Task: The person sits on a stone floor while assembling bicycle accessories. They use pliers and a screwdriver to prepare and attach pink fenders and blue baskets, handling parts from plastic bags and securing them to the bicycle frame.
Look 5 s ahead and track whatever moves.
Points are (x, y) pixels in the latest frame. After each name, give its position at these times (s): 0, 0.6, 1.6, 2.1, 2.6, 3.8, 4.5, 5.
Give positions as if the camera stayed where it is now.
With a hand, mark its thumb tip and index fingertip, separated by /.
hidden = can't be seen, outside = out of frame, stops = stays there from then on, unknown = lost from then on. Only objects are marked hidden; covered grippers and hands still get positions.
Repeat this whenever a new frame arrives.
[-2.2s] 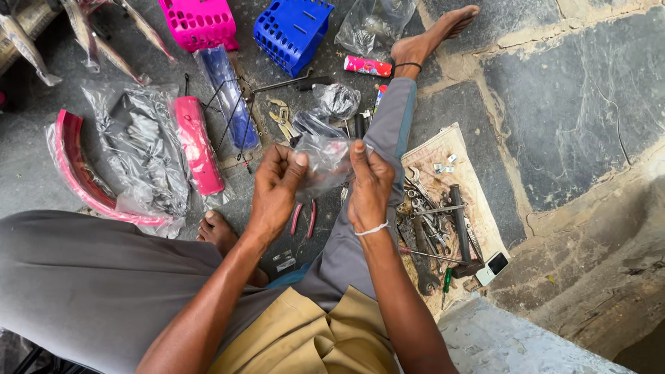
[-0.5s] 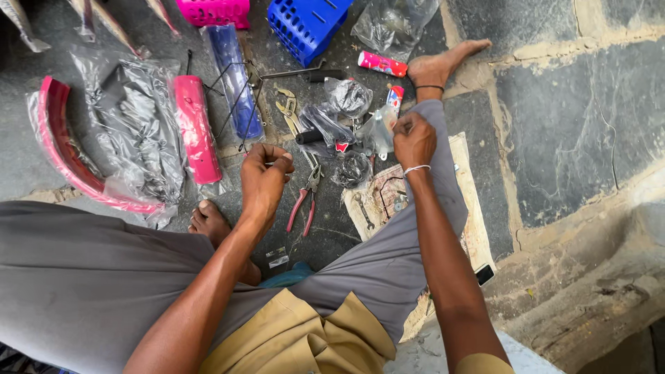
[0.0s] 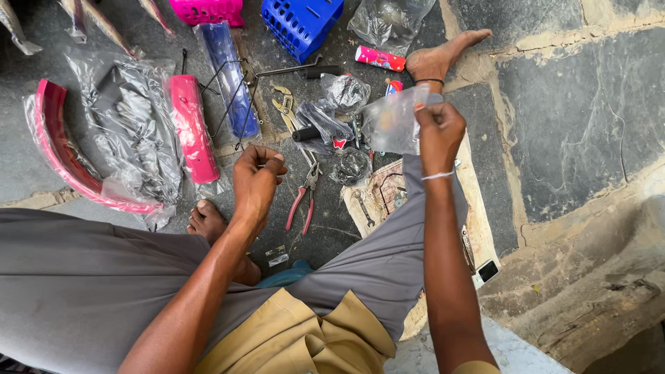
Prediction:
small clear plastic bag: (395, 122) hidden outside stops
small silver bolt: hidden hidden hidden hidden hidden (294, 188) (288, 195) (282, 202)
left hand: (281, 152)/(279, 154) (209, 172)/(199, 158) (251, 178)/(243, 166) (260, 182)/(253, 174) (261, 183)/(255, 180) (287, 186)/(292, 183) (281, 190)/(278, 178) (280, 186)/(283, 196)
right hand: (419, 106)/(421, 113) (372, 134)/(371, 127) (364, 142)/(372, 130) (360, 138)/(360, 129) (376, 123)/(377, 116) (298, 186)/(297, 178) (292, 200)/(290, 198) (289, 204)/(287, 204)

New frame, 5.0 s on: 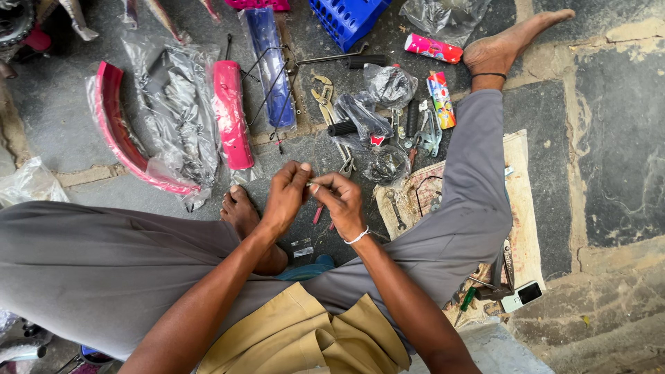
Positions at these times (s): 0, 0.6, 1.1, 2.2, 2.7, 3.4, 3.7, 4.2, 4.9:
short pink fender in plastic wrap: (232, 114) (232, 114) (232, 114) (236, 103) (250, 110) (251, 95) (246, 94) (270, 151) (284, 154)
green-handled screwdriver: (467, 300) (467, 300) (467, 300) (467, 300) (467, 300) (467, 300) (460, 296) (443, 285) (399, 255)
small silver bolt: (310, 184) hidden hidden (316, 160) hidden hidden hidden hidden hidden
left hand: (309, 167)/(311, 177) (313, 167)/(321, 176) (296, 153)/(305, 170) (251, 133)/(215, 130) (260, 132)/(238, 132) (269, 135)/(263, 127) (268, 131)/(258, 118) (275, 199)/(266, 171) (290, 242)/(286, 220)
right hand: (316, 187)/(314, 186) (323, 180)/(321, 180) (305, 168)/(302, 169) (317, 165)/(322, 153) (312, 181)/(317, 173) (363, 195)/(363, 191) (500, 250)/(501, 250) (477, 271)/(484, 272) (408, 270)/(414, 257)

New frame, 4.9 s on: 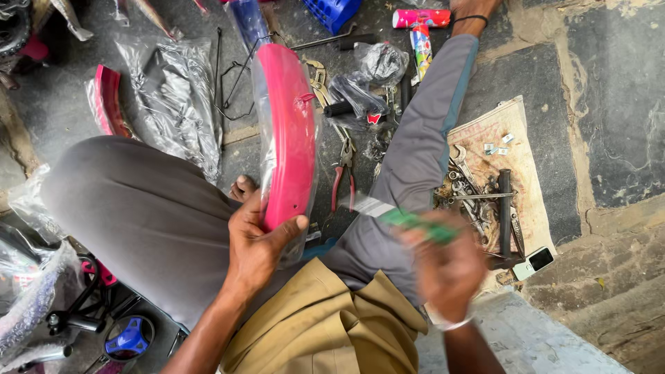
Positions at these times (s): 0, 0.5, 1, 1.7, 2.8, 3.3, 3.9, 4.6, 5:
short pink fender in plastic wrap: (290, 135) (287, 131) (311, 137) (177, 22) (348, 20) (361, 26) (449, 91) outside outside
green-handled screwdriver: (410, 221) (326, 241) (305, 227) (301, 181) hidden hidden hidden (305, 184) (305, 184)
black wire fender stay: (266, 72) (266, 72) (266, 72) (266, 72) (266, 72) (266, 72) (266, 72) (262, 80) (260, 85)
small silver bolt: hidden hidden hidden hidden (325, 133) (318, 141) hidden hidden outside
left hand: (304, 221)/(297, 201) (296, 216)/(286, 216) (281, 218)/(278, 212) (212, 100)/(186, 64) (318, 139)/(314, 125) (321, 152)/(320, 134) (338, 169)/(341, 121) (148, 17)/(157, 14) (2, 0)/(13, 7)
right hand: (421, 234)/(425, 221) (337, 253)/(343, 239) (313, 230)/(312, 246) (304, 164)/(315, 165) (327, 142)/(332, 129) (322, 145)/(344, 129) (359, 121)/(365, 102) (344, 7)/(328, 15) (282, 95)/(287, 91)

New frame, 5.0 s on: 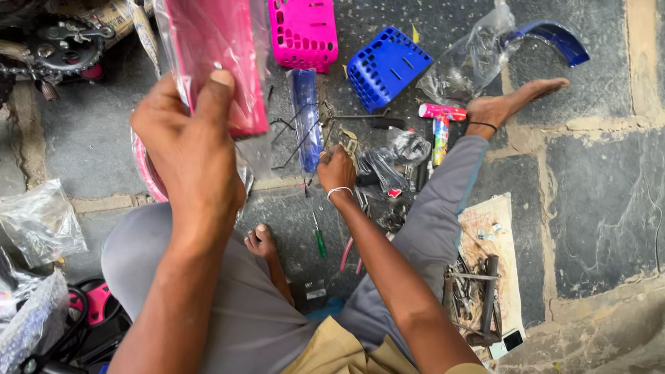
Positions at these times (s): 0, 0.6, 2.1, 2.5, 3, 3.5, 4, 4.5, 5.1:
short pink fender in plastic wrap: (216, 42) (212, 35) (425, 113) (424, 133) (455, 176) (465, 191) (470, 192) (469, 193) (467, 199)
black wire fender stay: (304, 140) (310, 146) (396, 187) (383, 196) (402, 224) (399, 237) stops
small silver bolt: (218, 66) (216, 70) (372, 165) (370, 176) (392, 197) (393, 201) (393, 206) (394, 210) hidden
left hand: (223, 78)/(230, 84) (229, 96)/(231, 74) (374, 174)/(372, 180) (374, 183)/(367, 187) (388, 199)/(385, 198) (393, 216)/(389, 212) (389, 218)/(386, 210) (388, 217)/(385, 212) (390, 221)/(389, 218)
right hand: (324, 154)/(330, 152) (359, 121)/(353, 109) (422, 198)/(416, 192) (327, 211)/(329, 200) (486, 214)/(487, 204) (413, 230)/(408, 223) (415, 233)/(411, 227) (419, 234)/(417, 221) (413, 236)/(410, 225)

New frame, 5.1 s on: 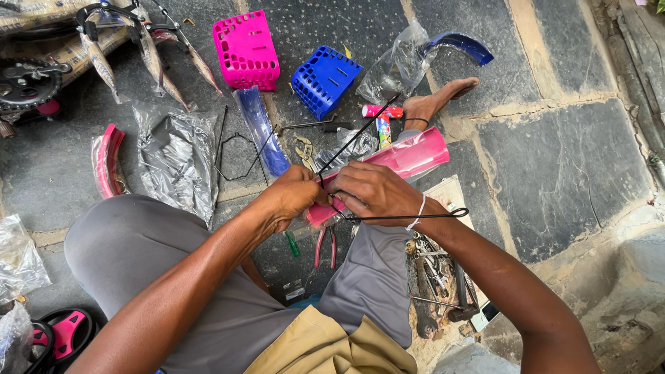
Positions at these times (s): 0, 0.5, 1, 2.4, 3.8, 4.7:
short pink fender in plastic wrap: (384, 166) (385, 166) (385, 168) (394, 149) (395, 154) (281, 135)
black wire fender stay: (339, 212) (340, 212) (340, 214) (350, 207) (357, 214) hidden
small silver bolt: hidden hidden hidden (341, 190) (347, 201) (293, 161)
left hand: (328, 200)/(327, 199) (329, 201)/(326, 199) (329, 202)/(327, 202) (340, 198)/(340, 195) (342, 199)/(346, 207) (300, 172)/(292, 151)
right hand: (344, 201)/(337, 190) (343, 200)/(339, 191) (353, 205)/(343, 193) (366, 235)/(367, 155) (388, 199)/(353, 146) (360, 178)/(355, 181)

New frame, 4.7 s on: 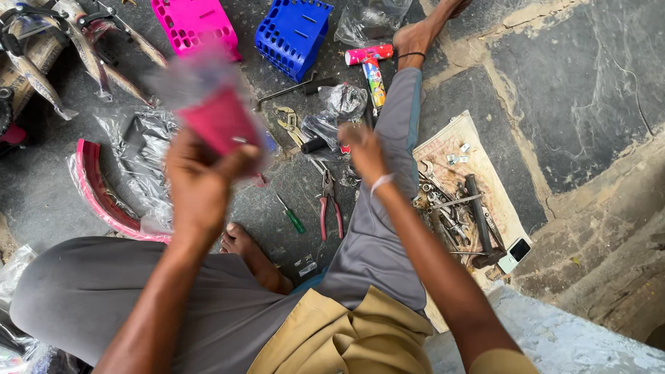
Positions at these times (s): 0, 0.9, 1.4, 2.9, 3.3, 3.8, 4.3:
short pink fender in plastic wrap: (213, 112) (164, 121) (178, 109) (191, 197) (187, 213) (182, 207) (179, 213)
red-handled screwdriver: hidden (374, 155) hidden (282, 249) (270, 278) (265, 265) (248, 271)
black wire fender stay: hidden hidden hidden (152, 164) (162, 145) stops
small silver bolt: (239, 140) (180, 135) (192, 126) (215, 208) (213, 226) (209, 226) (205, 226)
left hand: (251, 151)/(233, 129) (198, 137)/(172, 115) (212, 127)/(187, 104) (229, 207)/(206, 192) (224, 219)/(192, 202) (217, 216)/(189, 198) (216, 222)/(190, 206)
right hand: (342, 128)/(339, 129) (331, 184)/(346, 155) (365, 154)/(365, 150) (293, 261)/(287, 234) (278, 288)/(277, 262) (273, 278)/(267, 259) (268, 288)/(260, 261)

